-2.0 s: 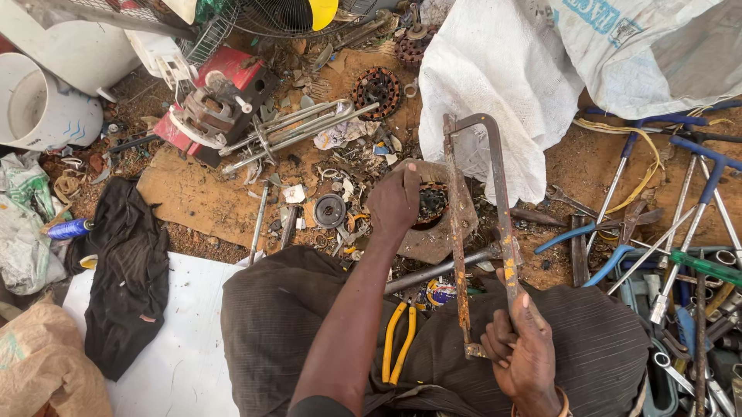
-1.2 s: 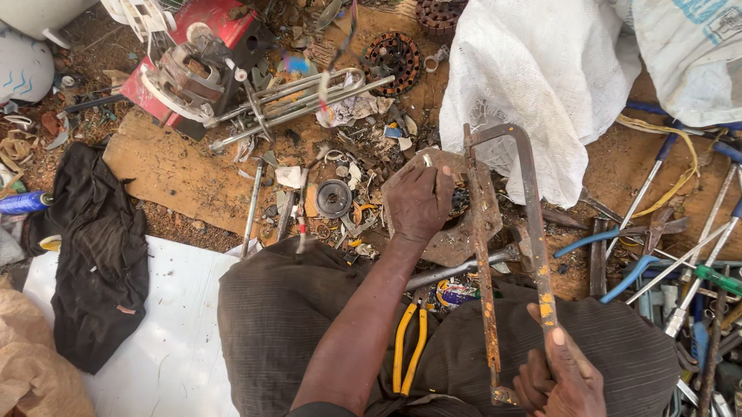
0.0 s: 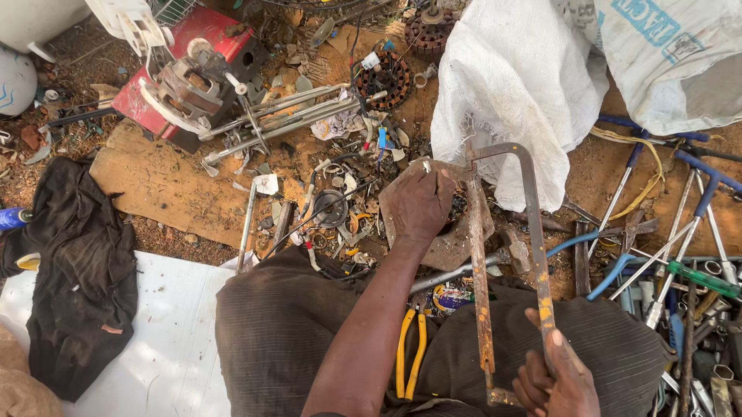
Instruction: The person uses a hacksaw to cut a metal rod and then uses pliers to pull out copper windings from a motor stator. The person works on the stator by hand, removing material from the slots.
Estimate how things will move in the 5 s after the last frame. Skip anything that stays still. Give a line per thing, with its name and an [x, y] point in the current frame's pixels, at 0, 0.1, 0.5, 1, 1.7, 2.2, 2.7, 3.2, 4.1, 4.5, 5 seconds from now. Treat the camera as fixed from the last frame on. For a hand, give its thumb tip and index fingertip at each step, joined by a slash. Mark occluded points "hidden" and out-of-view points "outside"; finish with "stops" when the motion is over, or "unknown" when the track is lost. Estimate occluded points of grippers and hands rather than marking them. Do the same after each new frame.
rusty hacksaw: [510, 272] [509, 264] [504, 221] [524, 309] [588, 249] [583, 250] [571, 247] [567, 251] [354, 300] [256, 265] [364, 229]
left hand: [446, 176]/[438, 177] [448, 178]/[440, 186] [447, 173]/[439, 185] [475, 169]/[484, 172] [509, 409]/[497, 397] [505, 399]/[502, 396] [496, 399]/[481, 389] [484, 398]/[472, 393] [314, 303]/[324, 290] [217, 290]/[222, 261] [363, 236]/[359, 214]
right hand: [562, 329]/[528, 317] [556, 324]/[526, 312] [538, 287]/[518, 303] [589, 380]/[549, 354] [634, 352]/[598, 311] [621, 350]/[588, 311] [611, 349]/[578, 309] [598, 344]/[567, 306] [421, 309]/[411, 301] [372, 284]/[360, 258] [413, 328]/[438, 298]

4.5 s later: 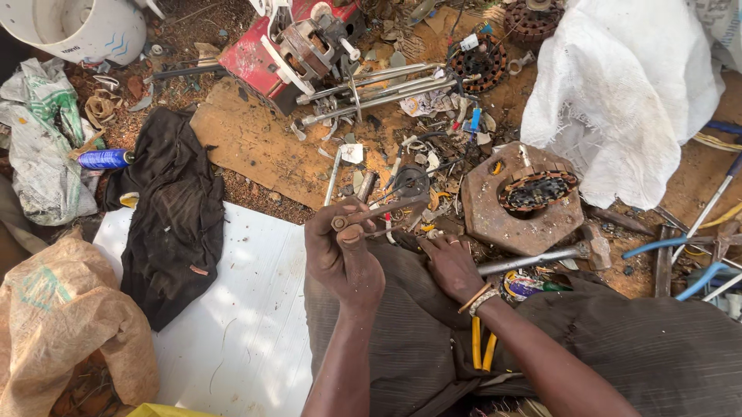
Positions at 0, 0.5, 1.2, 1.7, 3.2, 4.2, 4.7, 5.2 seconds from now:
rusty hacksaw: [380, 215] [468, 199] [497, 212] [483, 218] [493, 226] [493, 242] [495, 247] [482, 245]
yellow-handled pliers: [485, 330] [486, 318] [532, 333] [644, 283] [620, 238] [604, 295] [618, 276] [594, 278]
left hand: [350, 231]/[345, 209] [469, 205]/[461, 185] [543, 198]/[538, 175] [549, 207]/[546, 183] [555, 222]/[553, 198] [561, 256]/[571, 233] [558, 258]/[575, 233] [560, 255]/[565, 236]
right hand: [433, 264]/[423, 238] [473, 311]/[498, 287] [516, 355]/[528, 297] [607, 283]/[583, 257] [589, 247]/[590, 209] [585, 309]/[617, 258] [604, 283]/[617, 239] [574, 282]/[603, 243]

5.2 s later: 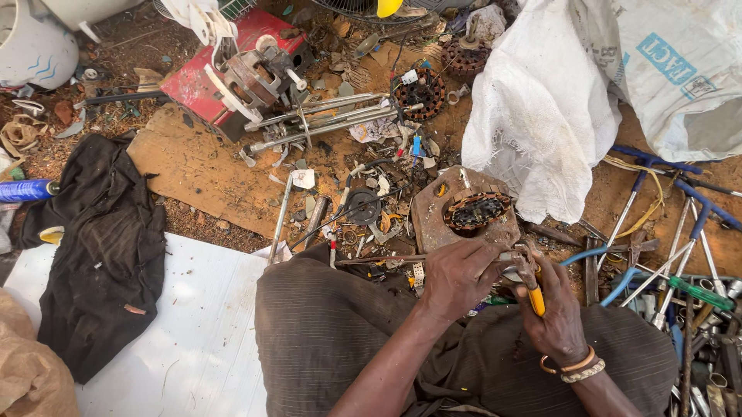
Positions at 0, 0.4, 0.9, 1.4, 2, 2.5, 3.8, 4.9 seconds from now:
rusty hacksaw: [431, 262] [436, 254] [430, 262] [431, 268] [430, 266] [429, 259] [501, 239] [494, 298]
yellow-handled pliers: [531, 286] [519, 336] [551, 302] [541, 294] [535, 295] [534, 302] [649, 323] [626, 304]
left hand: [500, 267]/[503, 249] [513, 254]/[514, 237] [521, 287]/[515, 263] [504, 297]/[508, 273] [507, 297]/[507, 270] [498, 269]/[507, 246] [386, 198]/[367, 212] [497, 359]/[520, 239]
right hand: [517, 291]/[538, 253] [498, 362]/[502, 336] [545, 318]/[554, 275] [536, 304]/[556, 266] [533, 298]/[542, 265] [520, 319]/[551, 299] [617, 310]/[630, 295] [627, 310]/[643, 276]

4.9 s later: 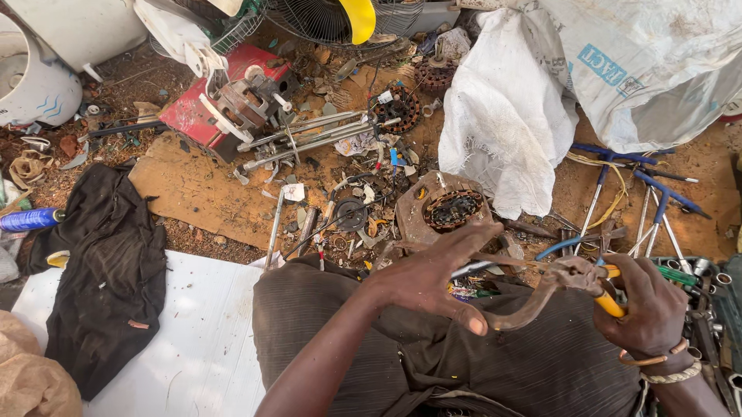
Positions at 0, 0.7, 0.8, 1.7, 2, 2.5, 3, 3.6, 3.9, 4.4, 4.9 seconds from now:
rusty hacksaw: [470, 284] [446, 279] [449, 275] [447, 281] [444, 287] [438, 280] [435, 280] [437, 264] [465, 232] [547, 224] [502, 250]
yellow-handled pliers: [598, 287] [550, 287] [547, 288] [529, 277] [527, 274] [512, 263] [513, 260] [578, 247] [539, 260] stops
left hand: [473, 336]/[491, 230] [496, 334]/[484, 257] [498, 329]/[484, 256] [471, 285]/[473, 268] [468, 283]/[469, 262] [457, 275]/[466, 258] [461, 273]/[470, 257] [441, 239]/[445, 242] [494, 210]/[493, 213] [424, 152]/[418, 148] [457, 193]/[439, 198]
right hand: [601, 293]/[610, 259] [557, 299]/[564, 264] [541, 292]/[560, 268] [502, 292]/[505, 268] [500, 292]/[504, 272] [491, 285]/[498, 250] [494, 280]/[495, 243] [566, 236]/[564, 229] [526, 293]/[507, 269] [580, 289]/[561, 289] [542, 298]/[519, 296]

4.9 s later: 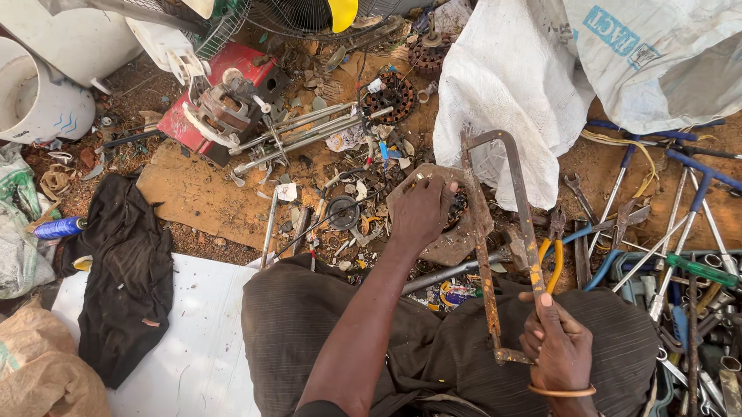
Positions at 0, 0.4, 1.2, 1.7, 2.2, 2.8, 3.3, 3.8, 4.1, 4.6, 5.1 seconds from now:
rusty hacksaw: [504, 246] [513, 258] [505, 267] [478, 229] [511, 259] [512, 283] [510, 282] [480, 195] [518, 230] [636, 286] [508, 236]
motor stator with copper windings: [448, 208] [445, 209] [447, 211] [454, 207] [450, 209] [452, 209] [452, 209] [435, 196] [450, 209] stops
left hand: [453, 186]/[438, 190] [454, 183]/[442, 193] [445, 191]/[441, 193] [440, 188]/[434, 193] [460, 186]/[445, 192] [458, 189]/[442, 198] [458, 189]/[442, 196] [436, 167]/[427, 178] [447, 190]/[435, 186] [583, 291]/[553, 288] [436, 167]/[427, 173]
right hand: [547, 299]/[523, 296] [562, 309]/[539, 308] [563, 328]/[532, 307] [516, 296]/[506, 278] [563, 323]/[537, 308] [566, 345]/[540, 334] [564, 348]/[537, 337] [524, 242]/[503, 239] [556, 309]/[541, 292] [594, 366]/[642, 346] [563, 293]/[527, 284]

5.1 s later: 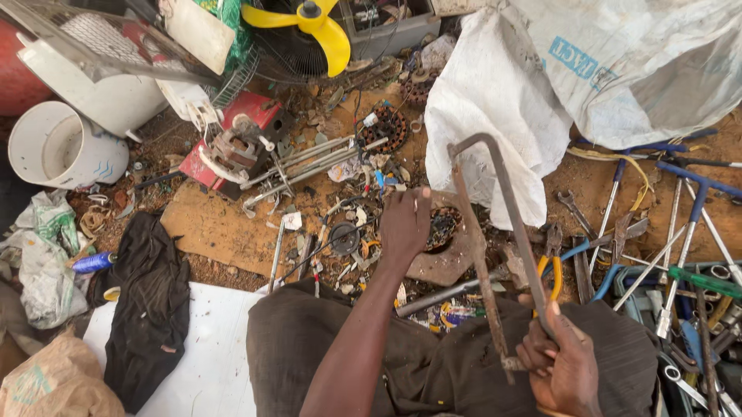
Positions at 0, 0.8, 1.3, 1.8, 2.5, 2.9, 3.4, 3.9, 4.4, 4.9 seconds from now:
rusty hacksaw: [501, 253] [498, 277] [500, 286] [476, 154] [505, 287] [460, 156] [576, 242] [537, 251] [534, 239] [495, 275]
left hand: [425, 190]/[420, 195] [432, 203]/[425, 203] [434, 202]/[429, 207] [439, 210]/[436, 216] [436, 203]/[432, 213] [437, 207]/[432, 209] [448, 163]/[416, 148] [508, 175]/[499, 165] [442, 189]/[432, 203] [431, 196]/[426, 205]
right hand: [559, 307]/[524, 301] [556, 332]/[525, 328] [556, 343]/[528, 341] [513, 209]/[487, 212] [562, 348]/[533, 342] [490, 188]/[471, 193] [625, 340]/[586, 321] [588, 337]/[552, 326] [582, 313]/[548, 304] [547, 331]/[516, 327]

